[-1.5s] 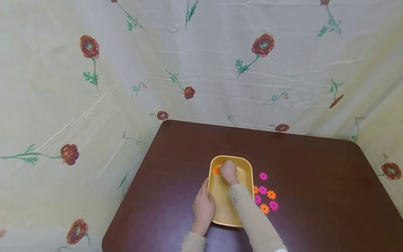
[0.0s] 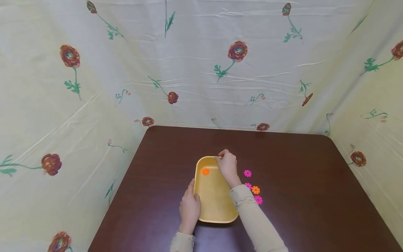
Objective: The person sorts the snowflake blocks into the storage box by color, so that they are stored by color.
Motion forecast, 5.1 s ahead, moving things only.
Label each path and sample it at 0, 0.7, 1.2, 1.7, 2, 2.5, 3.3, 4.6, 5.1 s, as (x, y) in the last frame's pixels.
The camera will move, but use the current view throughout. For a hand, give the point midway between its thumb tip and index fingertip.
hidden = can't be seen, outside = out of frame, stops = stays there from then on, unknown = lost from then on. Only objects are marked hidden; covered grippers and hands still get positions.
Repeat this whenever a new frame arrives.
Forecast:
orange snowflake block: (256, 190) (256, 190) (256, 190) (256, 190) (256, 188) (257, 188) (247, 175) (211, 162) (211, 170)
right hand: (211, 156) (238, 164) (248, 180) (248, 185) (248, 186) (249, 187) (241, 171) (206, 157) (208, 166)

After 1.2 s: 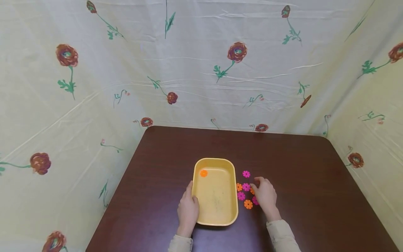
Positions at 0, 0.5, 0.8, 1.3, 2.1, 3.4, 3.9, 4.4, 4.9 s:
orange snowflake block: (253, 190) (253, 190) (255, 189) (255, 189) (246, 176) (210, 162) (210, 171) (211, 174) (212, 174)
right hand: (247, 181) (247, 186) (247, 187) (247, 188) (240, 172) (205, 158) (206, 167) (208, 171) (210, 172)

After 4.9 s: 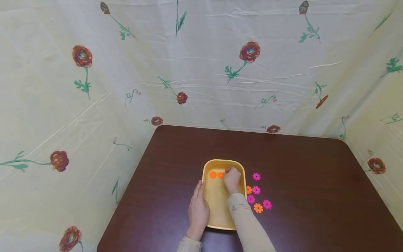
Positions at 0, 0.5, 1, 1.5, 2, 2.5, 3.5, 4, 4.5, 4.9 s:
orange snowflake block: (249, 190) (249, 190) (249, 190) (249, 190) (249, 190) (249, 190) (248, 188) (251, 179) (249, 163) (238, 159)
right hand: (219, 173) (216, 165) (222, 155) (242, 162) (243, 181) (240, 188) (241, 187) (242, 179) (241, 161) (231, 156)

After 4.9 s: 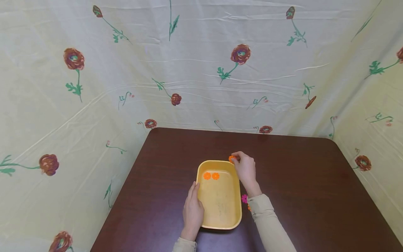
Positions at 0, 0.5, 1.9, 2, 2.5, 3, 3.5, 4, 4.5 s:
orange snowflake block: (232, 159) (216, 159) (207, 183) stops
right hand: (225, 156) (210, 157) (202, 180) (202, 181) (203, 181) (202, 177) (204, 167) (217, 162) (232, 171)

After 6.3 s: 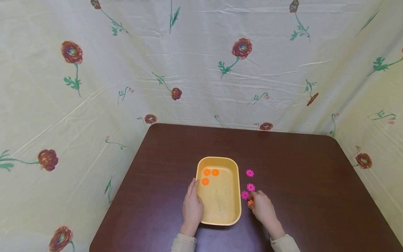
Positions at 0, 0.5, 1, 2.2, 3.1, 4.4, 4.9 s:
orange snowflake block: (251, 203) (251, 201) (248, 188) (224, 168) (212, 174) (213, 182) (214, 183)
right hand: (243, 202) (244, 199) (240, 183) (218, 163) (210, 170) (212, 178) unknown

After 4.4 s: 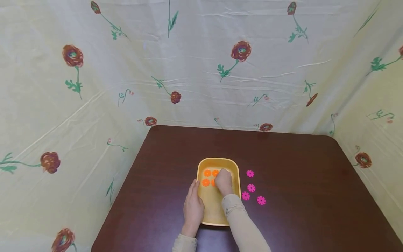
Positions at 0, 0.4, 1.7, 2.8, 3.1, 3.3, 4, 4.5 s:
pink snowflake block: (250, 173) (250, 173) (250, 173) (250, 173) (250, 175) (250, 174) (251, 176) (247, 165)

